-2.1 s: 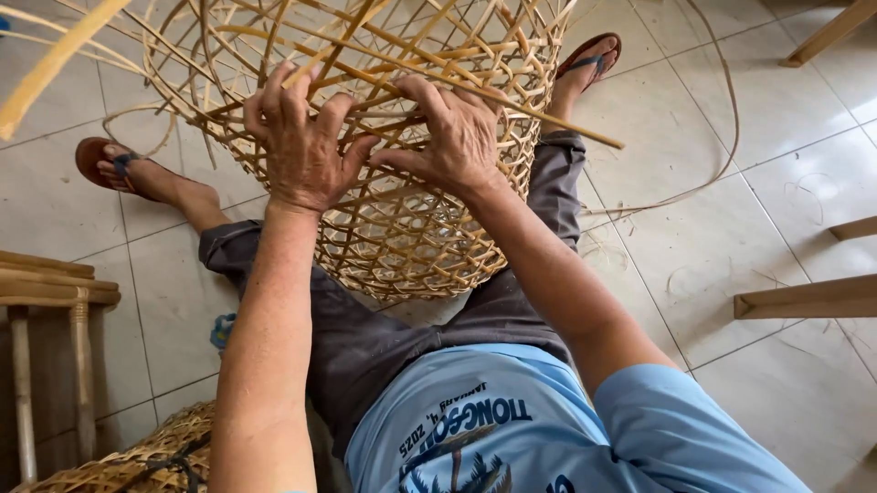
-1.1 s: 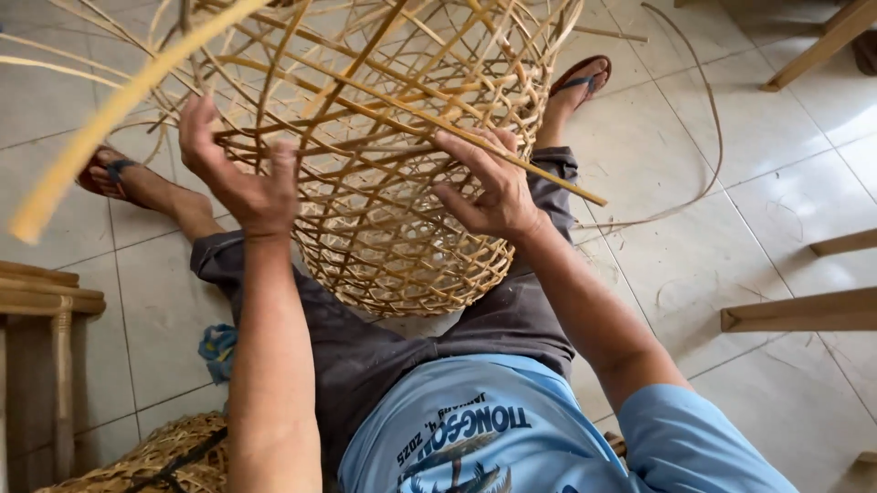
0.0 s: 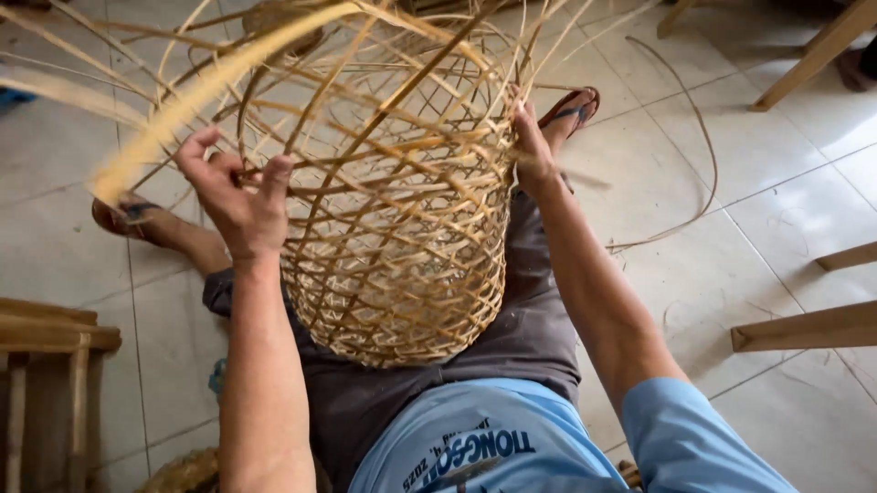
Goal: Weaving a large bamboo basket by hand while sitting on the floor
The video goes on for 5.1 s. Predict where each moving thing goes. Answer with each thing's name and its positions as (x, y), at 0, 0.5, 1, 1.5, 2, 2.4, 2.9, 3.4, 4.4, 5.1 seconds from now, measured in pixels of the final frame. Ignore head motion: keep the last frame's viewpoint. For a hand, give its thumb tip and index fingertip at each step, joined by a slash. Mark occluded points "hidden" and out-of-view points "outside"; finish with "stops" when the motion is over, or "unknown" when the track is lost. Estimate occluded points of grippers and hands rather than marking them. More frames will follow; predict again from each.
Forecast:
left hand: (286, 160)/(218, 129) (311, 146)/(223, 115) (321, 156)/(245, 116) (393, 171)/(383, 84) (364, 148)/(369, 101) (378, 158)/(366, 118) (369, 180)/(348, 153) (365, 169)/(292, 118) (351, 169)/(312, 100) (369, 179)/(308, 109)
right hand: (522, 102)/(511, 80) (507, 119)/(531, 96) (362, 178)/(358, 115) (362, 176)/(372, 123) (377, 177)/(391, 110) (385, 177)/(385, 145) (398, 175)/(399, 158) (412, 176)/(412, 159) (393, 179)/(380, 142) (505, 141)/(523, 110)

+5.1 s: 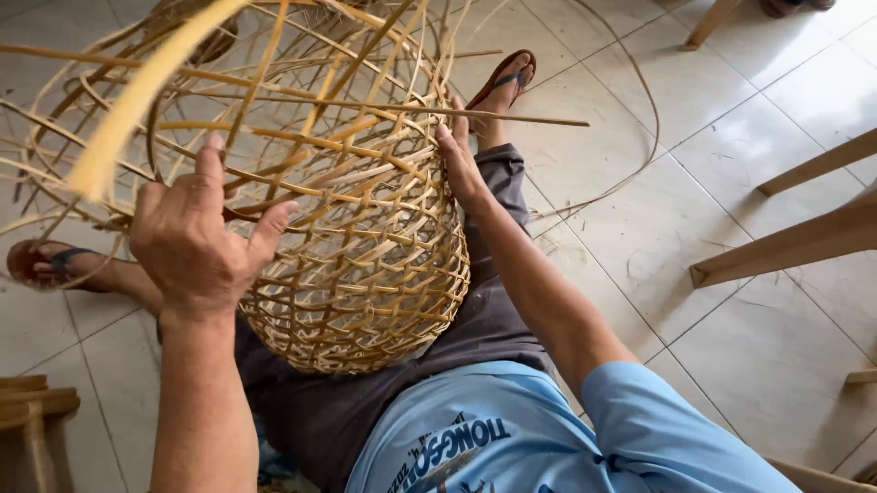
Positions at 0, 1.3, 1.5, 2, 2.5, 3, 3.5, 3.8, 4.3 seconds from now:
large open-weave bamboo basket: (322, 199) (311, 206) (311, 203) (325, 198) (323, 194) (292, 195) stops
left hand: (293, 198)/(210, 136) (298, 181)/(230, 127) (303, 181)/(235, 168) (256, 202)/(190, 165) (287, 183)/(227, 123) (318, 176)/(236, 137) (321, 197)/(235, 121) (330, 214)/(239, 112) (344, 213)/(257, 116)
right hand: (439, 132)/(454, 98) (334, 187)/(356, 121) (334, 185)/(358, 126) (404, 129)/(413, 110) (403, 129)/(410, 111) (369, 89)/(389, 49) (308, 176)/(304, 123) (303, 190)/(292, 131) (316, 194)/(320, 155)

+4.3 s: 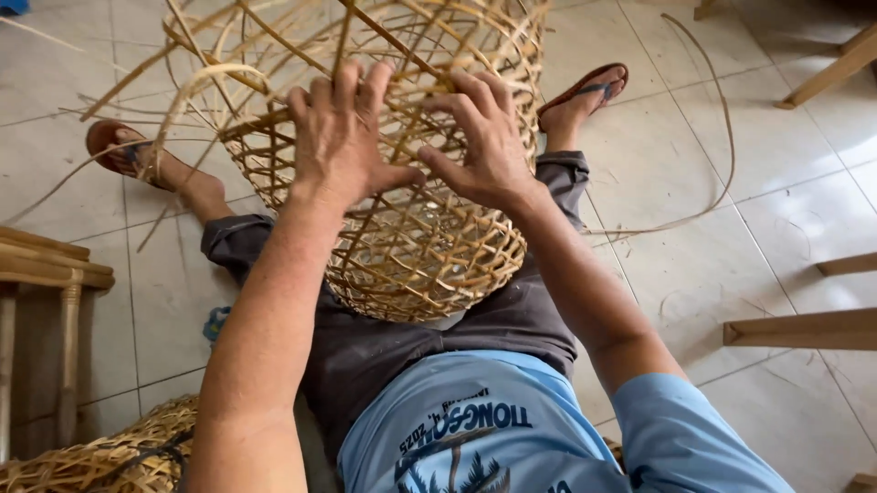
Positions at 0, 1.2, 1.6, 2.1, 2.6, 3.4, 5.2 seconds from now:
large open-weave bamboo basket: (397, 153) (402, 161) (401, 159) (410, 162) (405, 158) (395, 152) (422, 156)
left hand: (430, 181)/(387, 66) (417, 125)/(359, 77) (394, 137)/(376, 63) (406, 132)/(422, 67) (425, 139)/(414, 59) (344, 143)/(298, 103) outside/(415, 14)
right hand: (422, 154)/(438, 118) (404, 223)/(430, 217) (428, 205)/(432, 193) (397, 241)/(395, 204) (382, 243)/(413, 230) (427, 208)/(429, 189) (383, 127)/(419, 95)

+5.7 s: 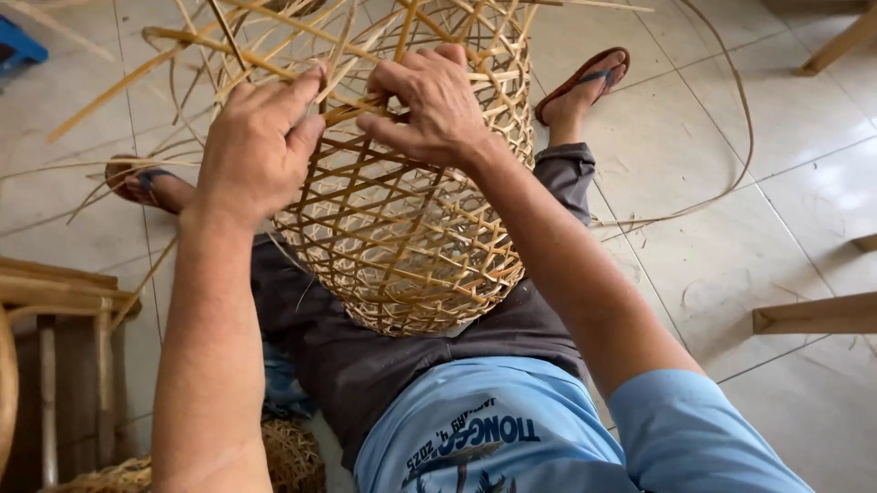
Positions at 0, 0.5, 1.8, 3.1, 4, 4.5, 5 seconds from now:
large open-weave bamboo basket: (395, 167) (384, 167) (382, 175) (382, 147) (376, 151) (386, 150) (383, 158)
left hand: (317, 114)/(322, 69) (325, 95)/(321, 82) (300, 134)/(298, 124) (274, 91)/(276, 95) (290, 132)/(289, 119) (296, 126)/(296, 124) (307, 125)/(282, 93)
right hand: (361, 114)/(387, 103) (361, 114)/(382, 106) (383, 86)/(386, 92) (420, 77)/(401, 51) (336, 66)/(339, 53) unknown

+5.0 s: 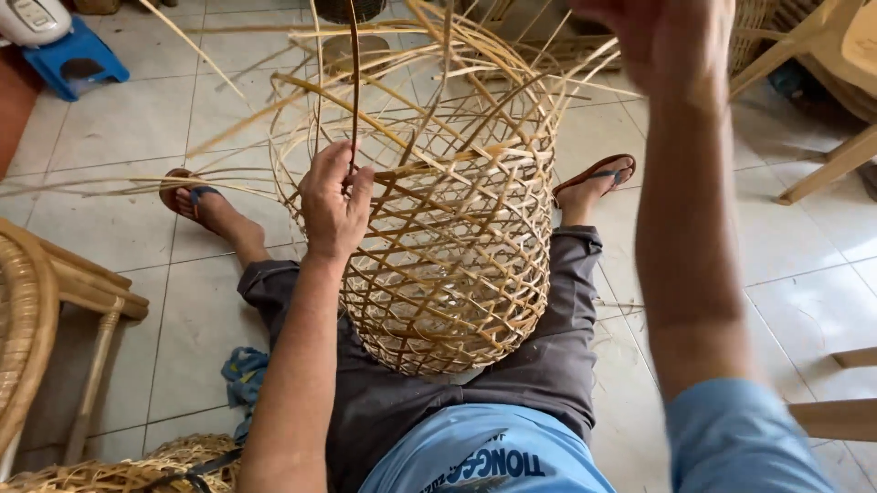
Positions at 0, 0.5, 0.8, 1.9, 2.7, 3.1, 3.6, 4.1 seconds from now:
left hand: (373, 169)/(355, 140) (457, 181)/(418, 119) (474, 192)/(465, 114) (437, 214)/(410, 158) (437, 213)/(427, 160) (440, 216)/(432, 169) (447, 222)/(424, 173) (444, 225)/(420, 173)
right hand: outside (547, 237)/(549, 217) (534, 213)/(558, 177) (450, 176)/(466, 166) (455, 152)/(451, 148) (459, 167)/(443, 152) (462, 189)/(460, 144) (483, 195)/(490, 145)

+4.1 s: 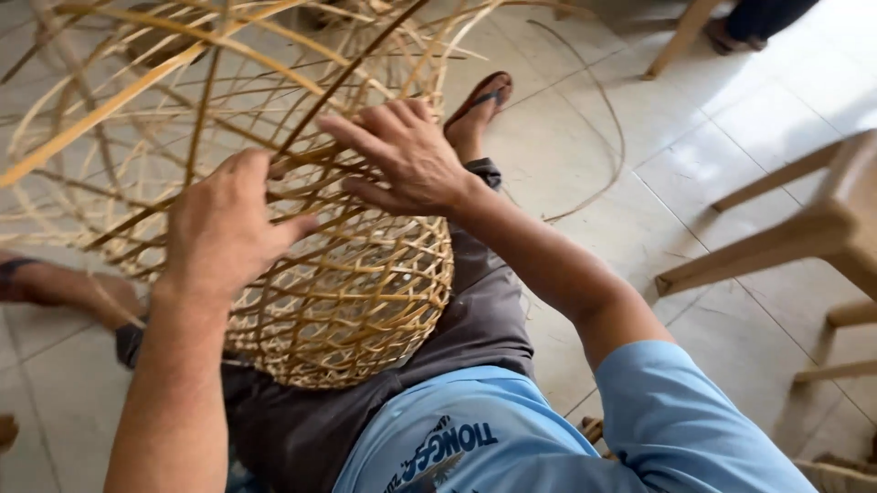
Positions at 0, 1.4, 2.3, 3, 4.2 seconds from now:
large open-weave bamboo basket: (281, 212) (304, 199) stops
left hand: (312, 220)/(261, 169) (303, 221)/(231, 170) stops
right hand: (341, 175)/(325, 117) (315, 141)/(314, 122) (316, 143)/(307, 115) (318, 144)/(309, 118) (325, 141)/(304, 114)

